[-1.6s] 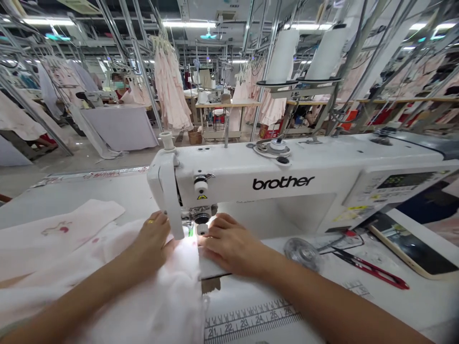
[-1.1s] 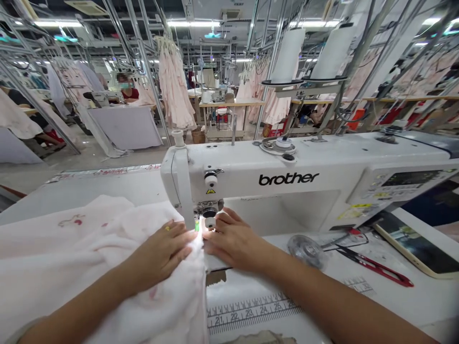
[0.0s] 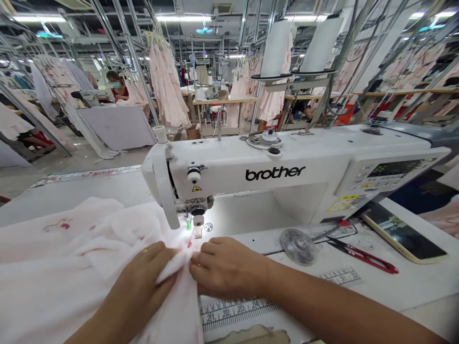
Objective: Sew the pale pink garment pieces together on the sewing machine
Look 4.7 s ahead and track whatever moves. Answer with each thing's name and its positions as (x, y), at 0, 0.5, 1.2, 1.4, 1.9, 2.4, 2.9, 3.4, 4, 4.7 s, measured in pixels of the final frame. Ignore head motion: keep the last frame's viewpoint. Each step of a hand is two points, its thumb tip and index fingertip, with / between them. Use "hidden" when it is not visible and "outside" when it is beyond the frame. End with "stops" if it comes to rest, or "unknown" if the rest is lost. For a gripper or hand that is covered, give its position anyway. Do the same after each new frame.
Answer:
pale pink garment: (111, 263) (99, 265) (101, 264) (105, 263) (112, 260) (111, 257) (105, 262) (100, 259) (105, 258) (118, 253)
left hand: (173, 268)/(179, 261) (169, 265)/(188, 263) (171, 249)/(180, 247) (169, 250)/(175, 253) (162, 271)/(187, 259) (174, 260)/(185, 274) (176, 257)/(183, 271) (168, 265)/(182, 276) (167, 270)/(174, 273) (177, 260)/(186, 257)
right hand: (192, 283)/(203, 275) (191, 280)/(202, 271) (189, 260)/(186, 257) (191, 264)/(185, 258) (196, 271)/(196, 272) (197, 271)/(202, 276) (189, 255)/(184, 252) (191, 259)/(197, 261) (193, 251)/(195, 244) (195, 259)/(198, 256)

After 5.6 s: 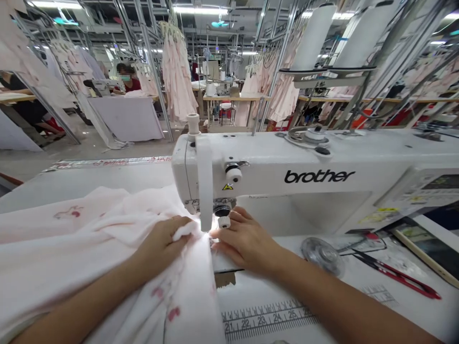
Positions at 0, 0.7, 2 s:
pale pink garment: (118, 253) (129, 249) (121, 248)
left hand: (185, 236)/(191, 241) (189, 241)/(195, 250) (182, 248)/(207, 241)
right hand: (214, 243)/(212, 240) (213, 253)/(208, 244) (212, 251)/(210, 237)

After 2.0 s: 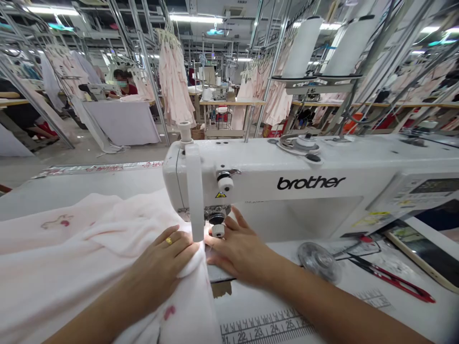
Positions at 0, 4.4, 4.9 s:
pale pink garment: (111, 260) outside (67, 331)
right hand: (207, 259)/(205, 244) outside outside

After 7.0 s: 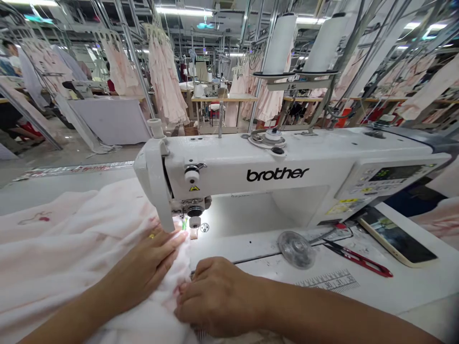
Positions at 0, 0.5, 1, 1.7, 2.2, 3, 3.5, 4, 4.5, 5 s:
pale pink garment: (100, 258) (96, 253) (98, 257) (95, 259) (96, 261) (70, 272) (91, 259) (91, 260) (98, 264) (100, 258)
left hand: (170, 254)/(186, 239) (172, 232)/(174, 235) (146, 250)/(133, 264) (156, 234)/(176, 230) unknown
right hand: (188, 311)/(196, 320) (187, 278)/(190, 288) (185, 280)/(194, 283) (195, 260)/(193, 270) (189, 250)/(188, 256) (186, 303)/(192, 296) (190, 249)/(190, 251) (199, 262)/(191, 260) (201, 263)/(199, 265) (192, 261)/(185, 239)

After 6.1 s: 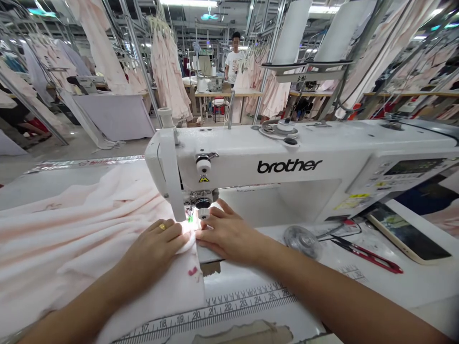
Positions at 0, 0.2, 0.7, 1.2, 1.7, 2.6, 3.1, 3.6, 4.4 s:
pale pink garment: (104, 244) (104, 243) (100, 241) (95, 242) (96, 240) (92, 232) (91, 232) (92, 234) (96, 227)
left hand: (182, 241)/(189, 243) (180, 243)/(189, 243) (175, 238)/(192, 235) (161, 239)/(183, 230) (173, 270)/(181, 271) (180, 248)/(188, 249) (183, 253)/(194, 260) (187, 259)/(194, 264) (173, 244)/(194, 234)
right hand: (199, 242)/(201, 240) (200, 241)/(201, 240) (198, 247)/(195, 229) (201, 269)/(192, 256) (204, 292)/(202, 280) (202, 277)/(199, 263) (202, 276)/(200, 265) (204, 278)/(201, 269) (198, 261)/(191, 234)

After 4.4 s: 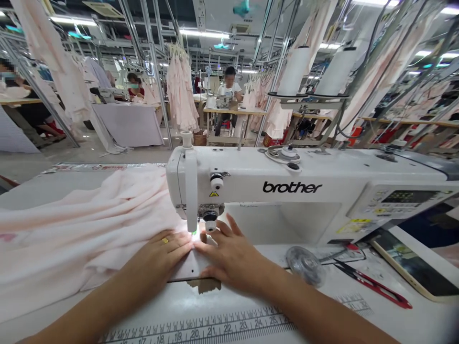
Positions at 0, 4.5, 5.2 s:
pale pink garment: (108, 231) hidden outside

